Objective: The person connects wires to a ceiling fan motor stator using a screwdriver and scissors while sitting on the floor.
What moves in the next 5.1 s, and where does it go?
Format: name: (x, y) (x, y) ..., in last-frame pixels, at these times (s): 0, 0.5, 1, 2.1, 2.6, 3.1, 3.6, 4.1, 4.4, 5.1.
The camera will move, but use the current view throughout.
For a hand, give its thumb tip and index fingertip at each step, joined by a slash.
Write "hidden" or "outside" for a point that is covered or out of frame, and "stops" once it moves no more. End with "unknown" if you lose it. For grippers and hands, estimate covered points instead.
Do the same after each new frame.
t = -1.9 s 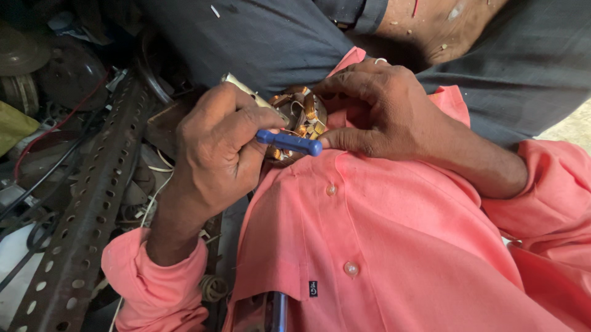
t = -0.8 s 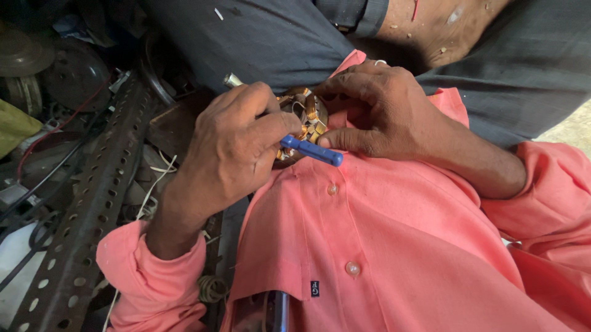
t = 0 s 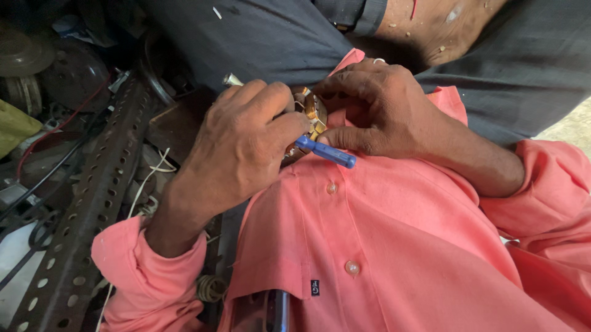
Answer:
blue-handled screwdriver: (318, 149) (323, 140) (318, 144) (231, 99) (294, 128) (269, 125) (264, 131) (260, 114) (278, 127) (304, 124)
ceiling fan stator with shaft: (301, 122) (305, 119) (300, 121) (290, 127) (292, 131) (283, 141) (282, 142) (286, 129) (291, 121) (296, 122)
left hand: (301, 132)/(297, 132) (299, 129)/(294, 131) (291, 136)/(307, 121) (253, 124)/(256, 115) (275, 130)/(282, 120) (277, 126)/(274, 122) (268, 117)/(267, 108) (268, 110)/(271, 103) (285, 128)/(281, 121) (289, 132)/(286, 118)
right hand: (321, 146)/(316, 85) (326, 136)/(317, 87) (322, 140)/(314, 87) (322, 145)/(315, 85) (319, 146)/(314, 93) (297, 141)/(285, 117) (319, 96)/(324, 82) (318, 97)/(320, 97) (331, 144)/(325, 70) (323, 146)/(317, 82)

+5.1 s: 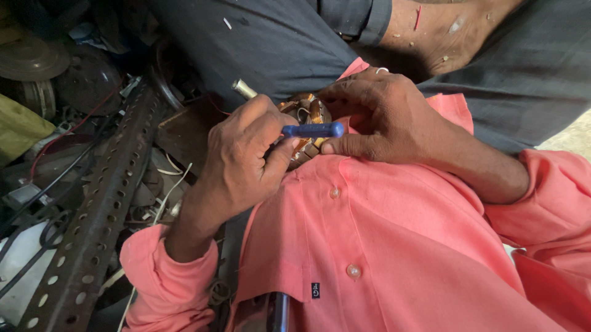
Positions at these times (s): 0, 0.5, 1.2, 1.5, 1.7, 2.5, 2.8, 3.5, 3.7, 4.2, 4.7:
blue-handled screwdriver: (306, 131) (316, 125) (329, 132) (317, 128) (324, 136) (256, 87) (293, 119) (212, 125) (219, 124) (228, 123) (236, 83)
red wire: hidden (292, 131) (289, 134) (288, 136) (286, 133) (277, 124) (290, 131) (286, 126) (288, 132) hidden hidden
left hand: (292, 138)/(289, 125) (299, 135)/(293, 127) (304, 143)/(300, 135) (295, 141)/(295, 128) (302, 142)/(302, 135) (260, 116)/(265, 110) (282, 124)/(281, 116) (273, 137)/(265, 124) (276, 136)/(269, 122) (279, 133)/(276, 125) (276, 112)/(275, 105)

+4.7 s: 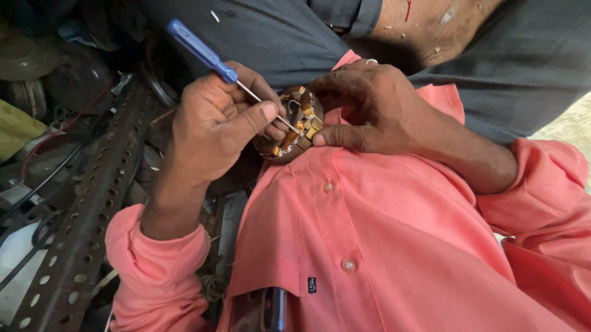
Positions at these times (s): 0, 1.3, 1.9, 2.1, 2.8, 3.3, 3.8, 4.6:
blue-handled screwdriver: (229, 76) (289, 121) (278, 111) (284, 111) (287, 140) (281, 143) (284, 142) (292, 143)
left hand: (270, 106)/(270, 99) (280, 123)/(286, 115) (287, 122)/(284, 114) (297, 125)/(294, 114) (273, 127)/(283, 111) (264, 127)/(278, 119) (268, 125)/(281, 117) (271, 122)/(285, 116)
right hand: (318, 146)/(309, 82) (319, 144)/(309, 84) (318, 146)/(315, 86) (309, 132)/(314, 110) (325, 104)/(329, 113) (327, 123)/(331, 99) stops

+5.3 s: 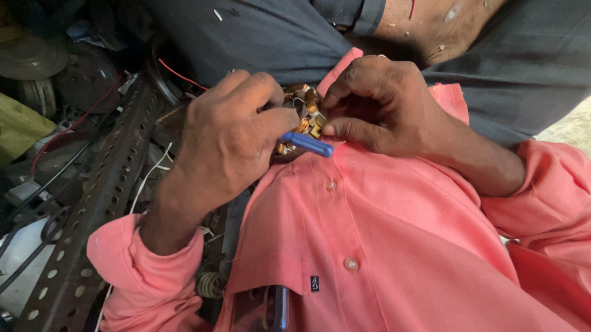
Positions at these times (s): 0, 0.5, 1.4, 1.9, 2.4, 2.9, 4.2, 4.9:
blue-handled screwdriver: (300, 141) (303, 137) (309, 139) (256, 101) (259, 218) (262, 226) (254, 196) (215, 149)
ceiling fan stator with shaft: (298, 120) (300, 116) (304, 114) (294, 122) (296, 117) (297, 118) (307, 133) (298, 130)
red wire: (189, 80) (193, 79) (248, 100) (279, 112) (273, 109) (273, 109) (280, 119) (285, 115)
left hand: (286, 122)/(294, 119) (281, 126)/(293, 118) (288, 123)/(296, 119) (277, 124)/(278, 98) (290, 180)/(293, 176) (288, 193)/(297, 174) (294, 169)/(294, 172) (251, 115)/(262, 101)
right hand: (326, 133)/(329, 104) (325, 136)/(328, 103) (329, 139)/(330, 116) (331, 121)/(330, 98) (330, 133)/(323, 91) (334, 127)/(325, 94) (292, 126)/(294, 122) (327, 130)/(324, 102)

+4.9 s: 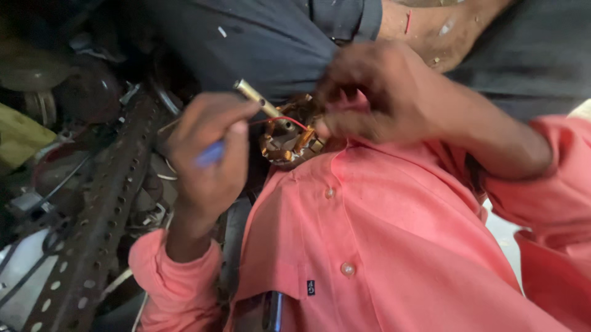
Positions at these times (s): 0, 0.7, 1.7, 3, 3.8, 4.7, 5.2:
blue-handled screwdriver: (211, 154) (287, 124) (145, 78) (359, 1) hidden hidden hidden
ceiling fan stator with shaft: (292, 132) (289, 124) (289, 142) (355, 106) (376, 55) (379, 42) (385, 51)
red wire: (277, 118) hidden (291, 129) (349, 107) (285, 61) (317, 45) (333, 67)
left hand: (244, 120)/(254, 106) (287, 119)/(292, 112) (183, 89)/(189, 104) (370, 21)/(358, 16) unknown
right hand: (320, 131)/(316, 104) (320, 134)/(319, 121) (326, 136)/(325, 131) (400, 66)/(371, 20) (384, 21)/(374, 13) outside outside

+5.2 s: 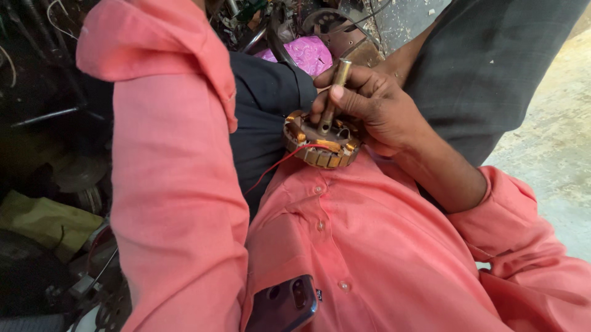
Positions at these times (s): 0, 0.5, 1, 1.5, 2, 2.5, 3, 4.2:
ceiling fan stator with shaft: (321, 137) (323, 140) (307, 149) (275, 164) (267, 168) (263, 166) (256, 173) (255, 176)
red wire: (280, 161) (278, 156) (253, 140) (226, 150) (216, 151) (216, 148) (205, 157) hidden
orange-handled scissors: hidden hidden hidden (205, 204) (226, 208) (206, 204) (217, 197) (238, 161)
right hand: (333, 87)/(317, 79) (335, 93)/(320, 87) (309, 101)/(296, 95) (265, 123)/(253, 117) (262, 146)/(252, 128) (270, 141)/(263, 100) (263, 163)/(248, 171) (268, 185)/(264, 174)

